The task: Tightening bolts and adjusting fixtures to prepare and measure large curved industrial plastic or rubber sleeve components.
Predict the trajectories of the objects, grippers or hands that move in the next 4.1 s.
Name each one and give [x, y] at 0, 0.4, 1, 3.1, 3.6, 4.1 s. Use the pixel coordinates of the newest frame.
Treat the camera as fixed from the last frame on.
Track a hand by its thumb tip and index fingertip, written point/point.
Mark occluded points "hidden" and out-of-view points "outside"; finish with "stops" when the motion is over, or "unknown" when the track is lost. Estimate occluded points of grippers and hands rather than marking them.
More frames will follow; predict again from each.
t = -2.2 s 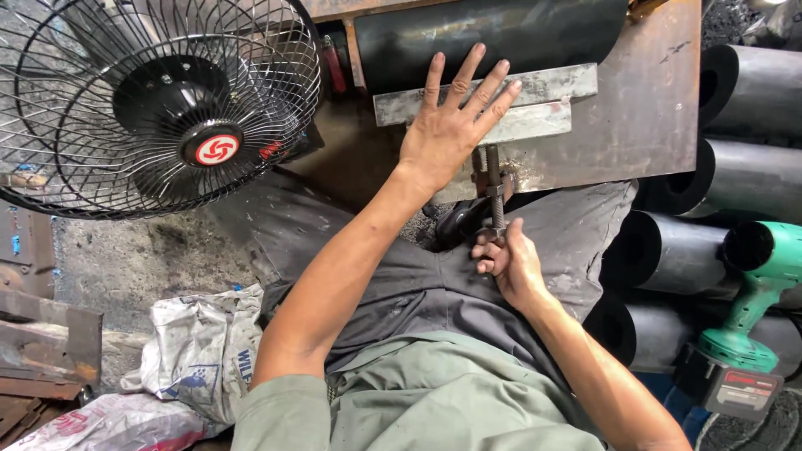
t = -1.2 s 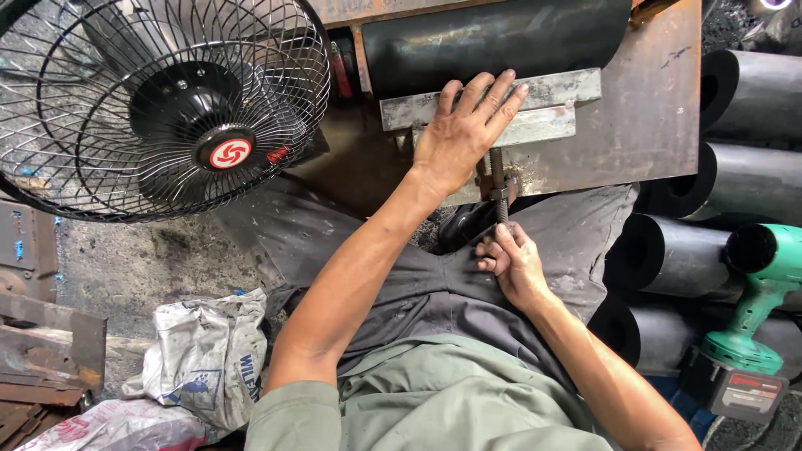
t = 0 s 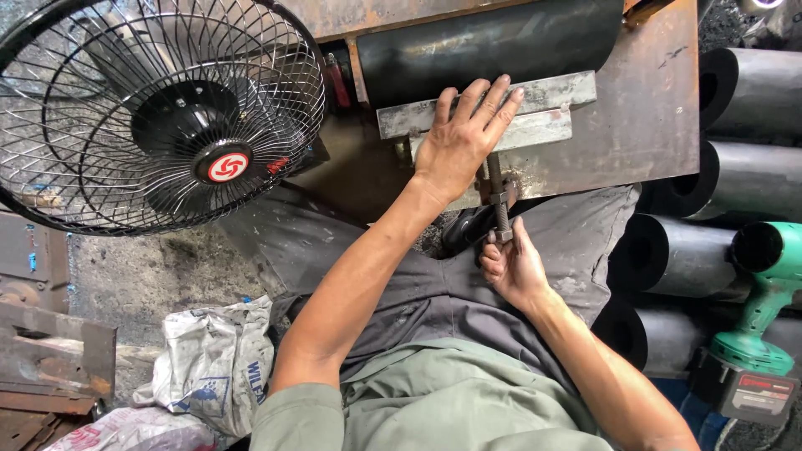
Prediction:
long steel clamp bolt: [499, 200] [499, 200] [497, 200] [534, 208] stops
silver combination wrench: hidden outside outside [549, 155] [551, 149] [543, 146]
steel end plate with square tube: hidden hidden hidden hidden [653, 47] [629, 27]
left hand: [463, 140]/[519, 90] [465, 140]/[518, 92] [473, 138]/[518, 95] [548, 146]/[550, 87] [549, 139]/[545, 81] [544, 136]/[539, 78]
right hand: [522, 218]/[495, 240] [512, 225]/[495, 235] [487, 221]/[497, 233] unknown

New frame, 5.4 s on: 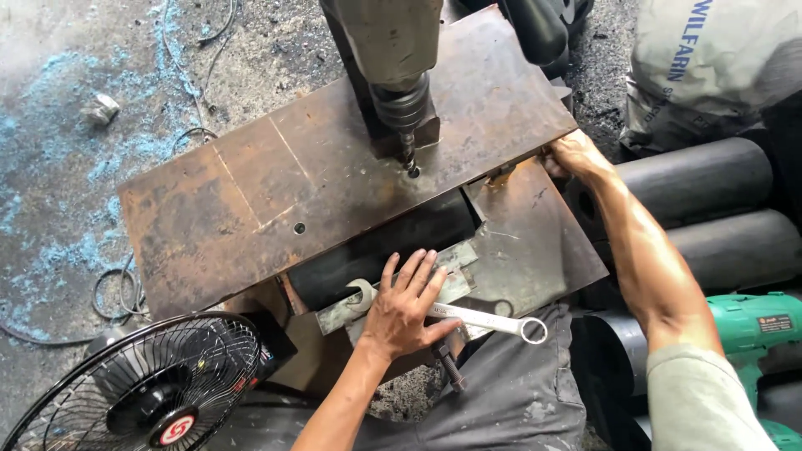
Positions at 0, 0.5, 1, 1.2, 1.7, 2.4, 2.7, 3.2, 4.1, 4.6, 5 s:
silver combination wrench: [449, 313] [445, 306] [450, 307] [448, 302] [449, 300] [452, 299] [450, 298] [450, 300] [536, 266] [583, 225] [578, 209]
left hand: [460, 321]/[440, 266] [438, 321]/[449, 273] [439, 318]/[448, 271] [440, 316]/[446, 267] [439, 314]/[444, 266] [440, 313]/[446, 267] [439, 313]/[444, 267] [438, 312]/[447, 268] [500, 253]/[513, 226] [484, 236]/[492, 207] [481, 231]/[491, 207]
right hand: [543, 133]/[542, 151] [539, 139]/[536, 152] [533, 131]/[536, 151] [535, 135]/[533, 143] [543, 120]/[542, 147] [544, 130]/[546, 151] [543, 138]/[543, 147] [540, 127]/[536, 122] [571, 314]/[569, 307] [596, 289]/[595, 297] [594, 261]/[597, 265]

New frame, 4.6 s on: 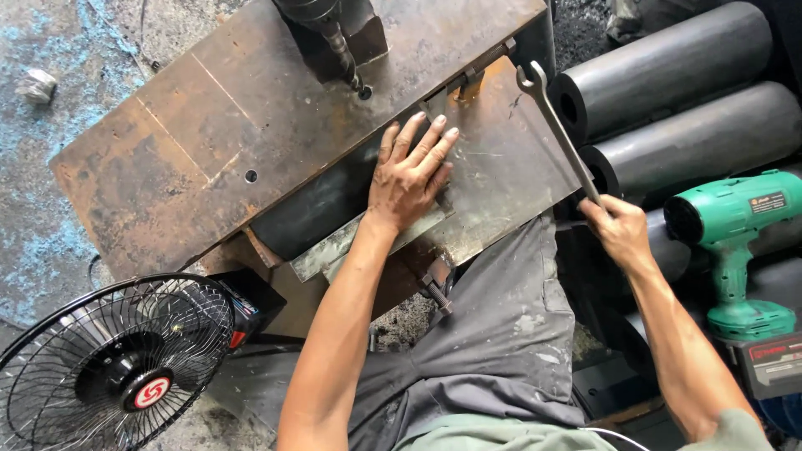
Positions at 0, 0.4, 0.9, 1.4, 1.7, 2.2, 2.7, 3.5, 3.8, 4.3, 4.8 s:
silver combination wrench: [564, 142] [557, 124] [575, 23] [584, 107] [569, 127] [584, 83] [578, 109] [554, 30] [568, 114] [538, 132] [583, 71]
dark hex-head bolt: [490, 58] [489, 63] [482, 64] [472, 64] [476, 65] [473, 68] [474, 70] [477, 71] [471, 70] [477, 70] [477, 74]
left hand: [450, 167]/[454, 132] [447, 161]/[453, 133] [443, 161]/[454, 134] [437, 159]/[451, 131] stops
right hand: [582, 208]/[582, 217] [577, 178]/[581, 182] outside/[599, 11] [609, 110]/[596, 105] [589, 163]/[584, 133] [583, 78]/[568, 77] [597, 107]/[581, 102] [548, 8]/[550, 19] [571, 114]/[560, 111] [542, 138]/[536, 133] [571, 53]/[562, 62]

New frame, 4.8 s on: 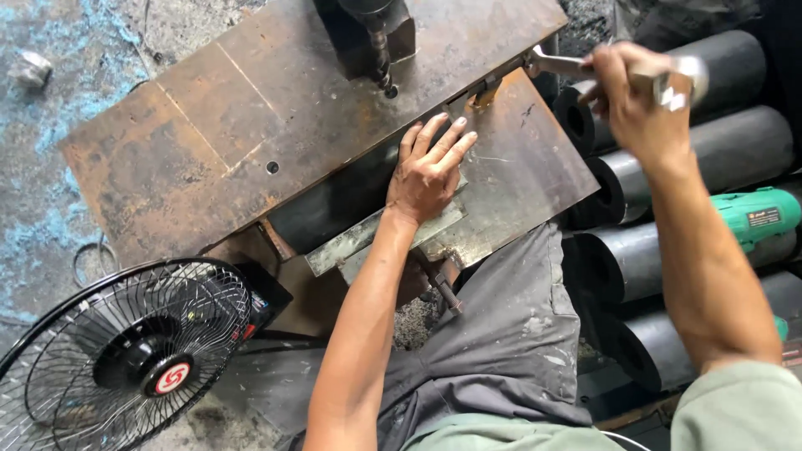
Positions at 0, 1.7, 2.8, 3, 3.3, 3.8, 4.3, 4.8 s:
silver combination wrench: [605, 70] hidden [585, 63] [579, 35] [584, 117] [566, 125] [605, 78] [564, 140]

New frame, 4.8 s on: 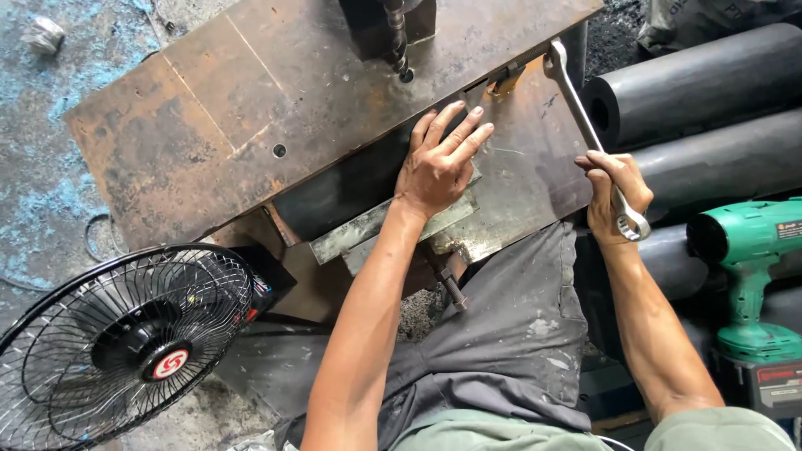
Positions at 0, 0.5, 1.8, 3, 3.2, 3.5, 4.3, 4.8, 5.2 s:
silver combination wrench: [591, 138] [580, 132] [599, 132] [611, 37] [620, 45] [650, 92] [583, 134] [636, 59] [632, 180]
left hand: [463, 153]/[490, 126] [463, 154]/[488, 125] [463, 156]/[486, 128] [472, 168]/[487, 132] [474, 171]/[493, 131] [473, 162]/[494, 130] [474, 157]/[497, 127] [480, 158]/[497, 126] [484, 157]/[498, 120]
right hand: [594, 160]/[590, 152] [575, 157]/[575, 147] [599, 145]/[590, 150] [610, 33]/[620, 42] [613, 33]/[615, 47] [632, 87]/[632, 98] [570, 158]/[576, 161] [599, 63]/[613, 74] unknown

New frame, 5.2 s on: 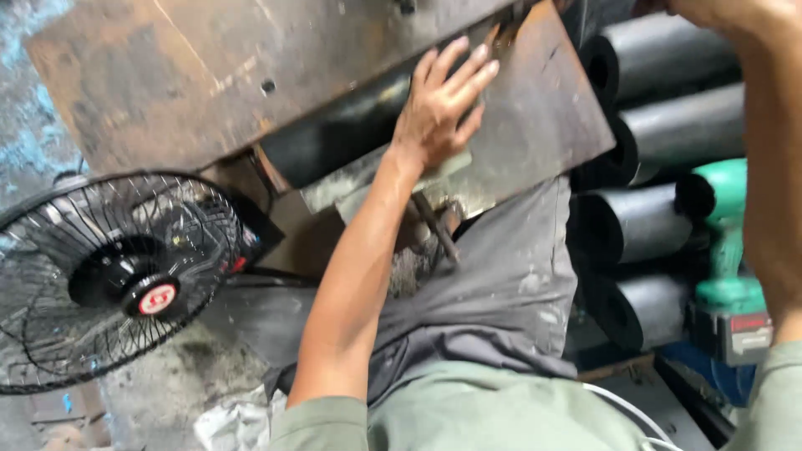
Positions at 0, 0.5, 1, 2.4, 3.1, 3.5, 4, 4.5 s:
silver combination wrench: [623, 123] [616, 273] [573, 294] [578, 264] [568, 239] [589, 228] [567, 274] [570, 287]
left hand: [475, 107]/[489, 66] [422, 266]/[431, 260] [432, 251]/[462, 250] [430, 249]/[466, 245] stops

